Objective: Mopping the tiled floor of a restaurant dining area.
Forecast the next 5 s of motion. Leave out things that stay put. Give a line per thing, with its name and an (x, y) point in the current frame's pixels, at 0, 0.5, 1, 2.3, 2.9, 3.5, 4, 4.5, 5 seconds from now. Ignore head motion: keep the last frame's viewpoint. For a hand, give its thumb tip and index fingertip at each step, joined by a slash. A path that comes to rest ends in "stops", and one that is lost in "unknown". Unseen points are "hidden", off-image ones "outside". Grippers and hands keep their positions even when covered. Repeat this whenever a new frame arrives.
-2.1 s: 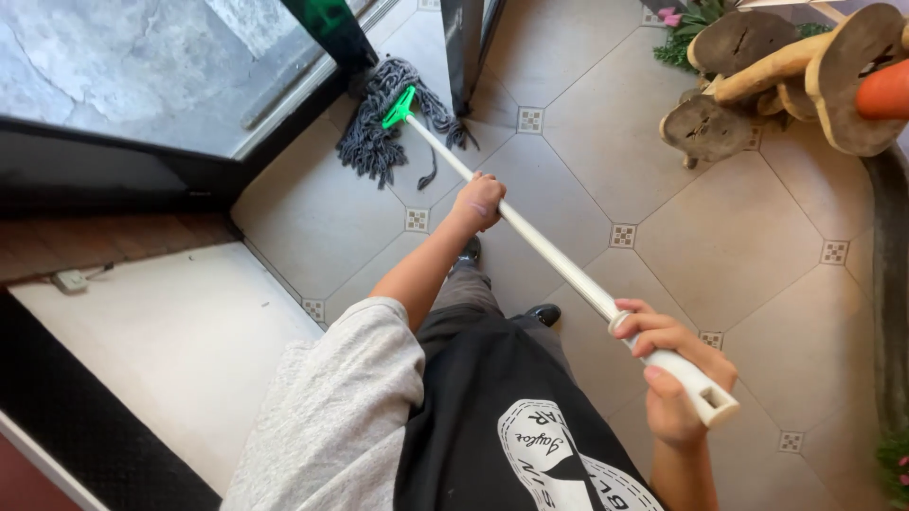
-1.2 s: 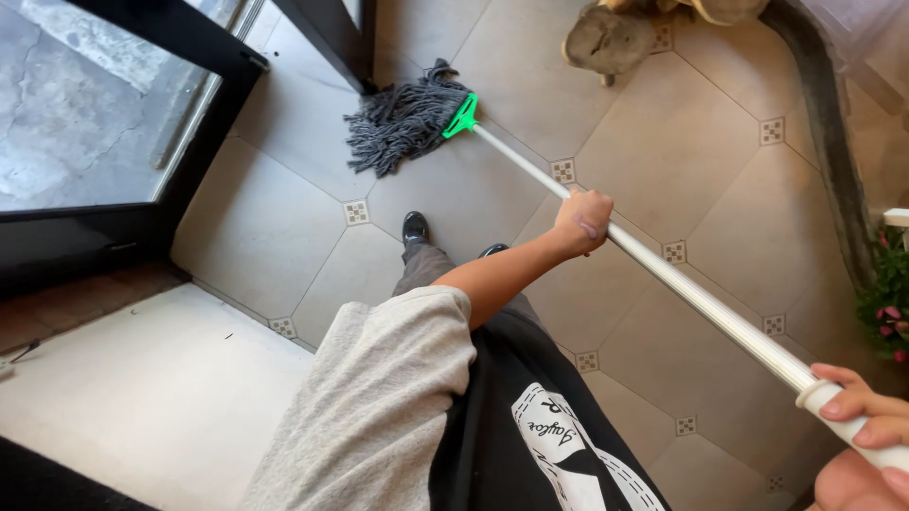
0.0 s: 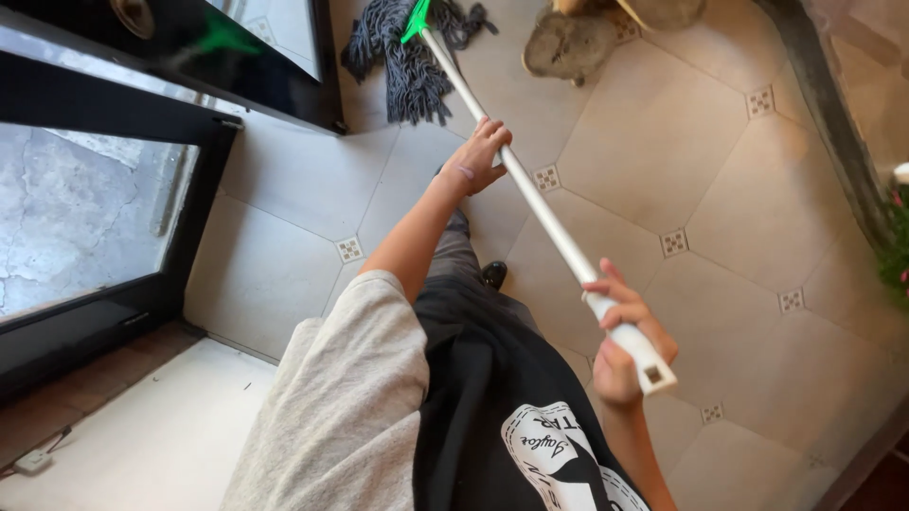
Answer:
string mop with white handle and green clamp: (474, 109) outside outside (409, 143) (336, 235) (309, 46) (312, 83) (314, 327) (321, 305)
left hand: (506, 170)/(508, 142) outside outside (295, 456)/(293, 477) outside (335, 224)/(377, 226) (320, 303)/(367, 313) outside outside
right hand: (610, 347)/(608, 325) outside outside (421, 219)/(434, 206) (384, 289)/(381, 280) (376, 77)/(376, 73) (386, 127)/(390, 122) (370, 332)/(373, 328) (363, 309)/(363, 301)

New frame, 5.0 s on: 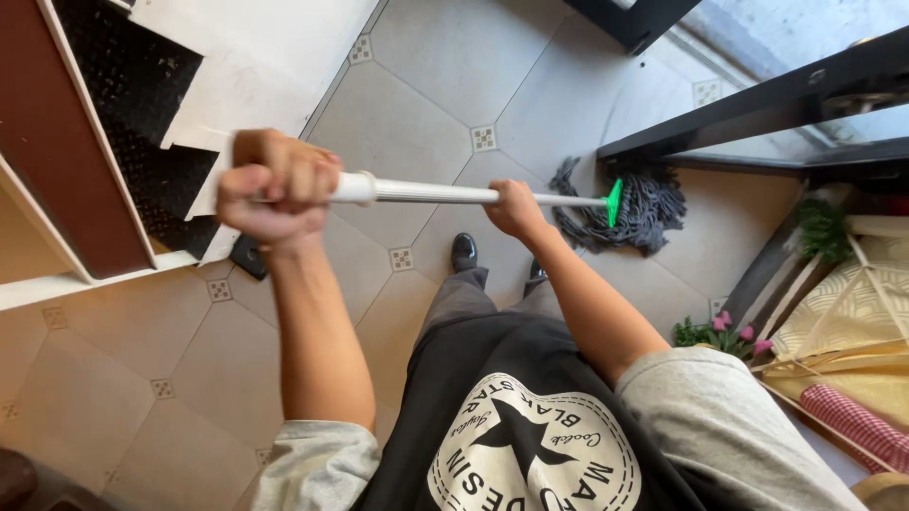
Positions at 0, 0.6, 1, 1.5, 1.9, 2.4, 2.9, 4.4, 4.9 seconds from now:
string mop with white handle and green clamp: (540, 200) (786, 250) (718, 256) (440, 259) (438, 245) (648, 299) (751, 347) (515, 258) (677, 328)
left hand: (262, 174)/(266, 192) (700, 345)/(682, 343) (582, 328)/(566, 337) (2, 452)/(72, 437) outside/(21, 358) (458, 300)/(456, 299) (650, 358)/(632, 358) (115, 224)/(119, 249) (525, 297)/(516, 303)
right hand: (484, 198)/(491, 198) (702, 262)/(706, 259) (634, 255)/(639, 258) (398, 260)/(388, 260) (387, 234)/(385, 234) (573, 259)/(575, 264) (656, 295)/(659, 303) (447, 250)/(449, 251) (603, 293)/(604, 296)

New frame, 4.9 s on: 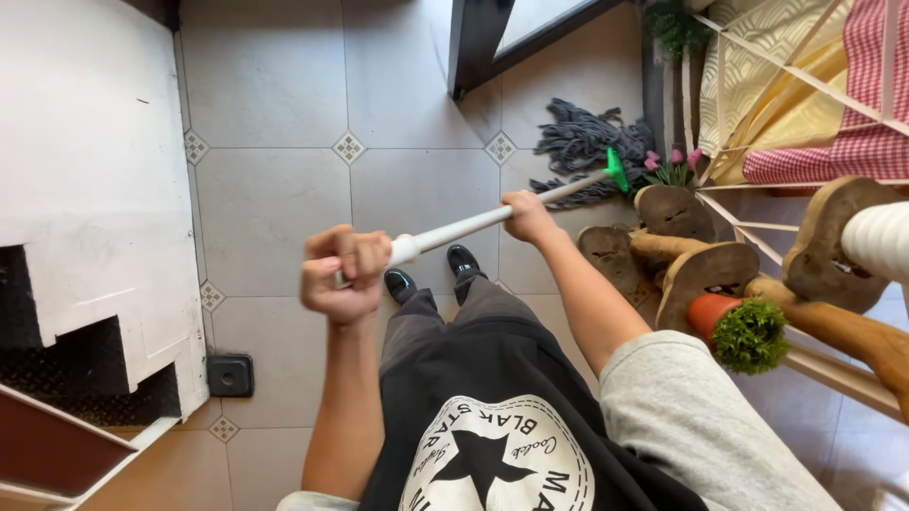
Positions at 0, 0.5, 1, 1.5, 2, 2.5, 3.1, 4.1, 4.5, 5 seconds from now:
string mop with white handle and green clamp: (548, 196) (499, 209) (295, 250) (195, 261) (373, 223) (545, 202) (393, 257) outside (41, 400) (240, 374)
left hand: (332, 263)/(339, 273) (269, 301)/(275, 312) outside outside (8, 437)/(46, 429) (355, 308)/(358, 309) (122, 479)/(138, 467) outside outside outside
right hand: (503, 209)/(505, 212) (464, 218)/(470, 222) (301, 271)/(303, 271) (210, 285)/(206, 284) (354, 241)/(356, 241) (508, 213)/(512, 216) (385, 261)/(394, 266) (105, 391)/(101, 390) (133, 356)/(133, 356) (271, 300)/(269, 294)

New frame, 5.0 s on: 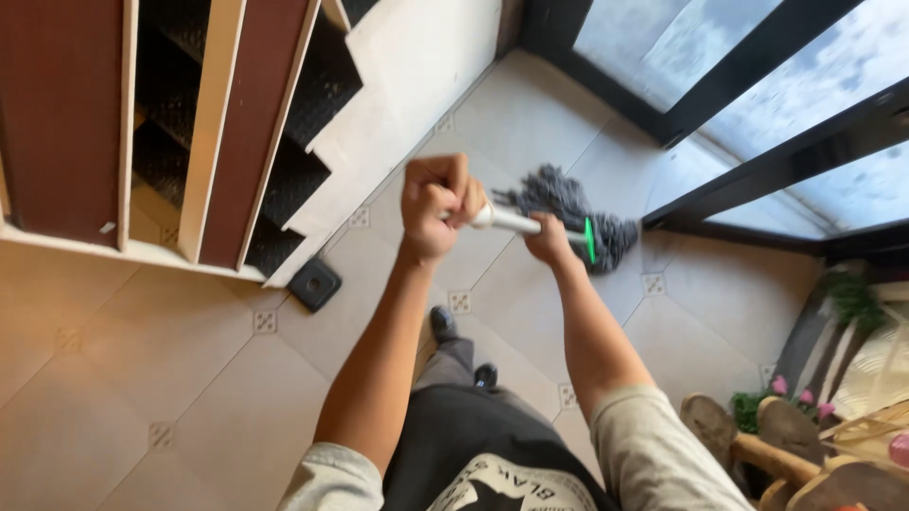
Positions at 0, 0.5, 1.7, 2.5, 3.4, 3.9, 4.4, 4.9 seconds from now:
string mop with white handle and green clamp: (565, 236) (616, 299) (370, 151) (605, 319) (578, 325) (414, 216) (300, 158) (407, 205)
left hand: (450, 198)/(443, 208) (495, 256)/(487, 264) (72, 7)/(80, 30) (495, 199)/(488, 205) (424, 185)/(419, 197) (94, 95)/(87, 124) outside outside/(87, 15)
right hand: (524, 229)/(525, 224) (576, 295)/(583, 289) (353, 165)/(352, 167) (562, 296)/(564, 296) (525, 299)/(525, 299) (376, 222)/(376, 223) (286, 187)/(284, 184) (366, 192)/(368, 196)

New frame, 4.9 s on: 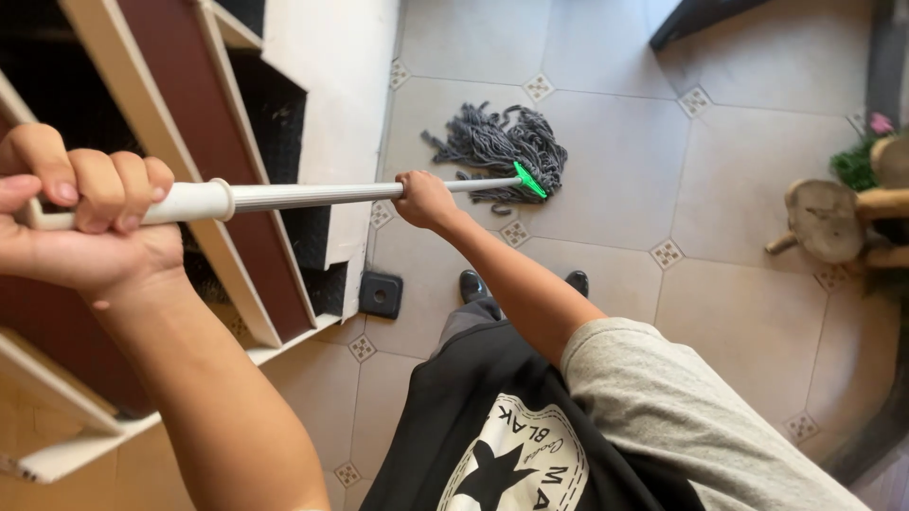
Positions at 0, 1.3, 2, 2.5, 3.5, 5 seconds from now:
string mop with white handle and green clamp: (456, 186) (756, 269) (471, 241) (312, 288) (598, 288) (515, 319)
left hand: (20, 181)/(68, 217) (600, 188)/(589, 203) (163, 363)/(179, 381) outside (350, 380)/(358, 392) (312, 443)/(314, 453)
right hand: (396, 194)/(399, 196) (659, 254)/(662, 250) (438, 261)/(437, 261) (308, 318)/(305, 317) (532, 290)/(534, 290) (492, 292)/(492, 283)

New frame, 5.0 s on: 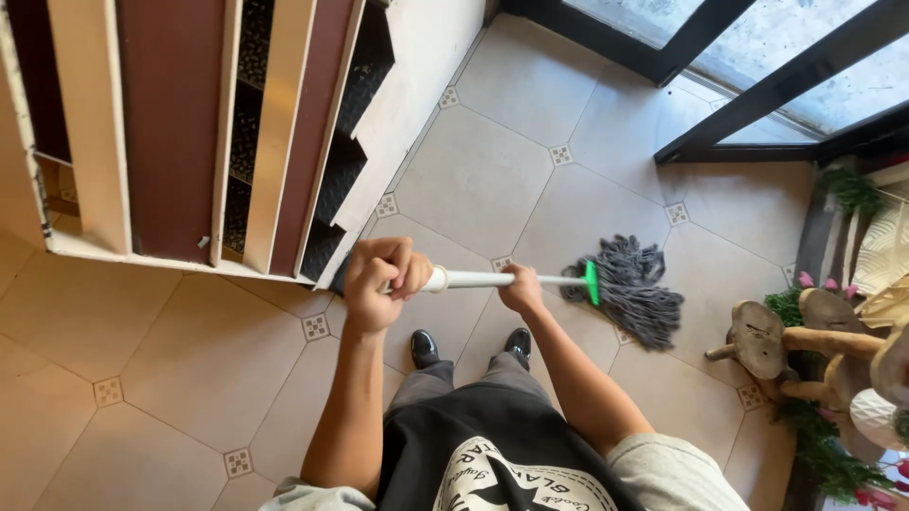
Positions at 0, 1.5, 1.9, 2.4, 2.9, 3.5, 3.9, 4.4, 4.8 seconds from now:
string mop with white handle and green clamp: (545, 280) (439, 298) (552, 343) (697, 396) (728, 408) (572, 343) (375, 293) (352, 297) (495, 361)
left hand: (392, 272)/(385, 285) (163, 385)/(175, 392) (389, 398)/(387, 408) (632, 410)/(620, 418) (668, 452)/(658, 453) (411, 389)/(406, 408) outside (37, 475)/outside outside/(257, 489)
right hand: (499, 281)/(501, 274) (389, 296)/(390, 294) (476, 318)/(478, 314) (605, 356)/(606, 358) (647, 376)/(649, 377) (518, 337)/(522, 332) (324, 310)/(328, 307) (295, 316)/(295, 314) (407, 348)/(408, 351)

